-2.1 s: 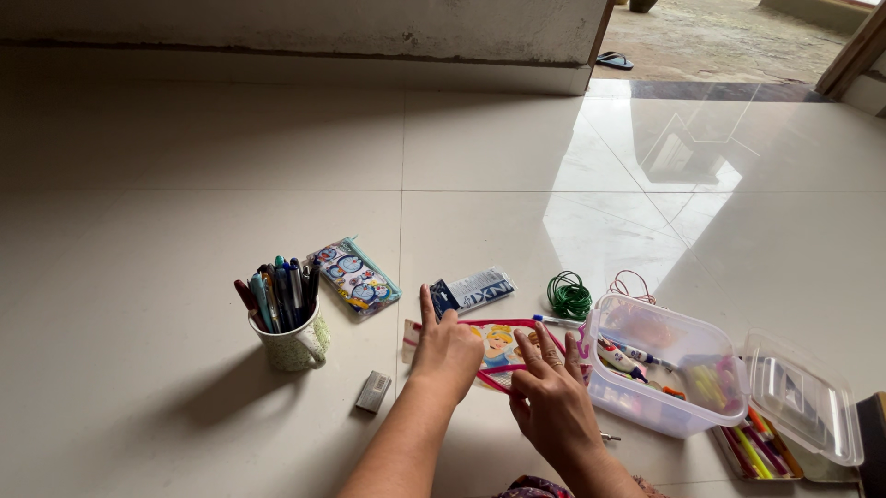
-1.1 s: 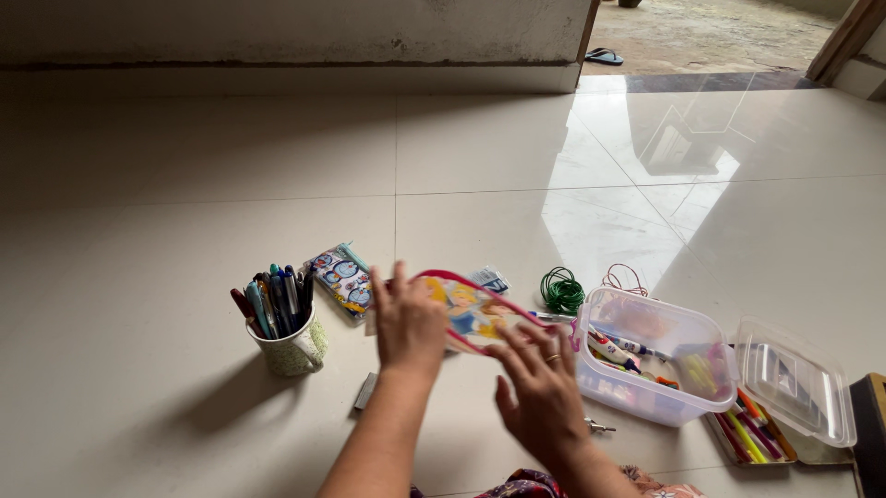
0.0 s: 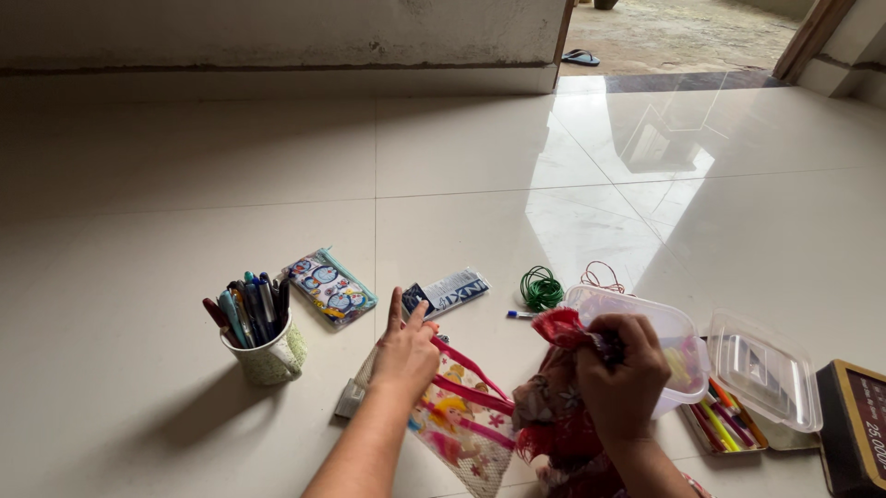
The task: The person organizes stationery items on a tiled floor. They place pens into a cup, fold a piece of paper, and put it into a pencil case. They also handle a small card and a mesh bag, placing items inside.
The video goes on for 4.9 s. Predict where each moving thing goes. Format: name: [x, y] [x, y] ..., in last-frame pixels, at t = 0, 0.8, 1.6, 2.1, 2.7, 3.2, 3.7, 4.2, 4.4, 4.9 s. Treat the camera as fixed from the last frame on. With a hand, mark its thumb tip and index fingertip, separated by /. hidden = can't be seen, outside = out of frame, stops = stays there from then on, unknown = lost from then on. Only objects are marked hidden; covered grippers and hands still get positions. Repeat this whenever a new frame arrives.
pink princess mesh pouch: [450, 409] [395, 390] [413, 390] [403, 386] [404, 387] [418, 400] [461, 364] [468, 367] [473, 369] [467, 375]
red patterned cloth: [563, 404] [540, 421] [528, 419] [528, 426] [541, 438] [538, 440] [534, 431] [528, 426] [528, 426] [538, 422]
left hand: [423, 352]/[416, 360] [383, 324]/[371, 317] [400, 323]/[391, 329] [380, 323]/[381, 333] [385, 318]/[386, 333] [409, 320]/[404, 337] [468, 326]/[470, 300] [484, 332]/[491, 338] [479, 330]/[493, 342] [487, 307]/[484, 308]
right hand: [593, 339]/[596, 328] [545, 381]/[547, 337] [525, 376]/[517, 356] [523, 373]/[502, 357] [520, 370]/[510, 363] [513, 392]/[501, 380] [527, 351]/[517, 351] [520, 347]/[509, 339] [520, 348]/[508, 341] [556, 335]/[548, 330]

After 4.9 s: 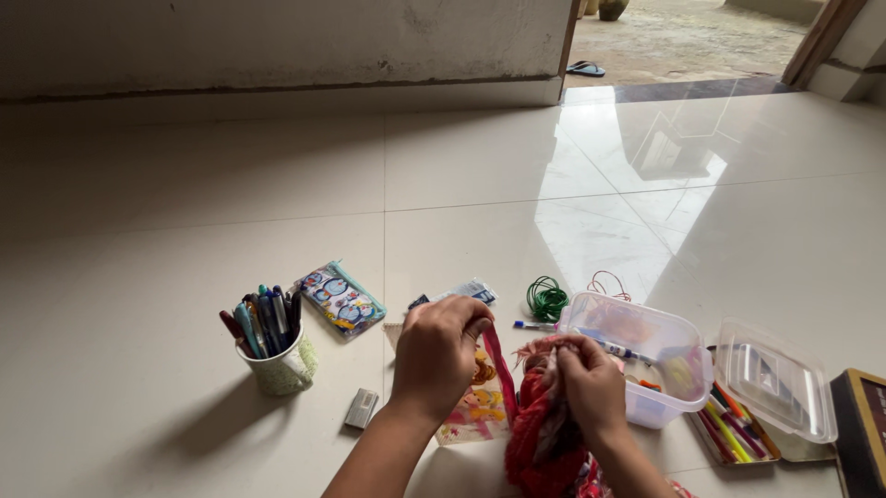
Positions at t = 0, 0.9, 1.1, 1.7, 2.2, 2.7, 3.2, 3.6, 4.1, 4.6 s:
pink princess mesh pouch: [471, 385] [481, 393] [481, 394] [484, 396] [486, 394] [487, 389] [493, 391] stops
red patterned cloth: [543, 432] [533, 442] [532, 444] [532, 446] stops
left hand: [488, 319]/[486, 319] [493, 338]/[507, 332] [496, 339]/[508, 335] [502, 342]/[508, 335] [512, 351]/[512, 343] [501, 343]/[505, 343] [495, 354]/[494, 363] [503, 367]/[506, 355] [495, 355]/[504, 357] [498, 353]/[506, 353]
right hand: [559, 345]/[551, 341] [517, 353]/[519, 340] [519, 355]/[523, 341] [524, 351]/[529, 342] [527, 357]/[530, 338] [514, 360]/[521, 348] [515, 371]/[526, 371] [514, 376]/[522, 375] [514, 376]/[524, 366] [517, 371]/[525, 359]

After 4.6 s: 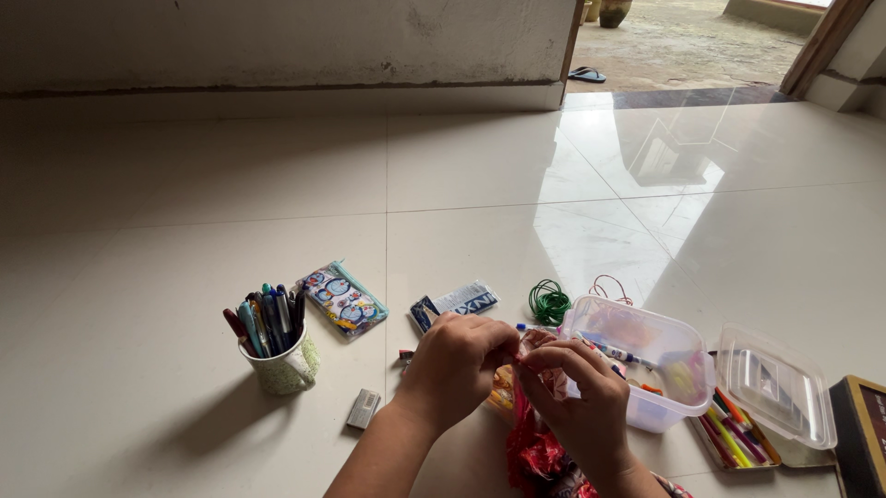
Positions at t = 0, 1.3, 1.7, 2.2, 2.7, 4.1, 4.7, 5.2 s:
pink princess mesh pouch: [501, 389] [503, 390] [501, 389] [501, 393] [501, 396] [491, 398] [484, 394] [496, 389]
left hand: [505, 348]/[513, 349] [498, 349]/[517, 345] [505, 355]/[514, 348] [504, 353]/[516, 342] [507, 350]/[517, 347] [520, 358]/[512, 343] [497, 333]/[502, 336] [516, 343]/[512, 328]
right hand: [523, 367]/[531, 356] [525, 367]/[531, 351] [523, 370]/[532, 355] [525, 362]/[554, 355] [528, 361]/[557, 357] [532, 357]/[565, 349] [523, 359]/[545, 349] [529, 356]/[515, 343]

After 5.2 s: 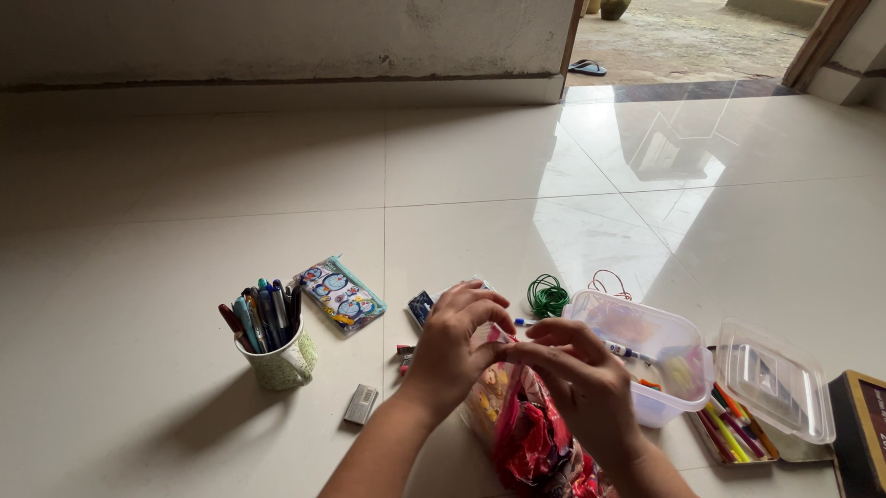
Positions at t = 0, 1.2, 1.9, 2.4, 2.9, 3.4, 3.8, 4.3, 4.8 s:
left hand: [512, 344]/[508, 329] [517, 341]/[516, 337] [514, 352]/[513, 349] [511, 358]/[512, 354] [512, 361]/[511, 356] [511, 367]/[506, 361] [510, 369]/[506, 361] [515, 374]/[502, 360] [509, 353]/[505, 349]
right hand: [525, 357]/[511, 344] [536, 345]/[533, 332] [535, 354]/[531, 337] [531, 359]/[526, 343] [534, 362]/[529, 348] [527, 367]/[524, 355] [525, 370]/[524, 358] [525, 366]/[526, 353] [526, 358]/[524, 350]

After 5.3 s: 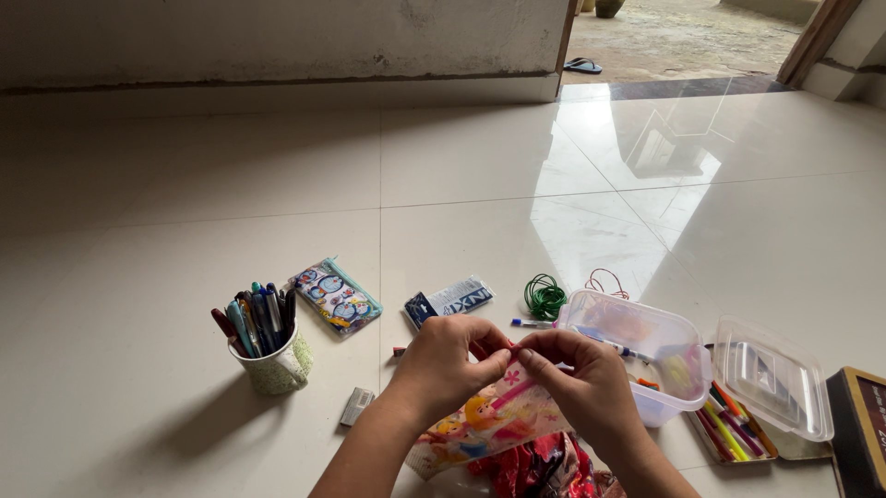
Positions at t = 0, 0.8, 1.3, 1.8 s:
pink princess mesh pouch: [487, 415] [483, 416] [482, 415] [462, 391]
left hand: [509, 357]/[506, 354] [520, 364]/[507, 362] [520, 363]/[507, 363] [438, 291]/[427, 299]
right hand: [527, 357]/[521, 348] [533, 357]/[530, 356] [534, 360]/[529, 359] [463, 392]/[520, 308]

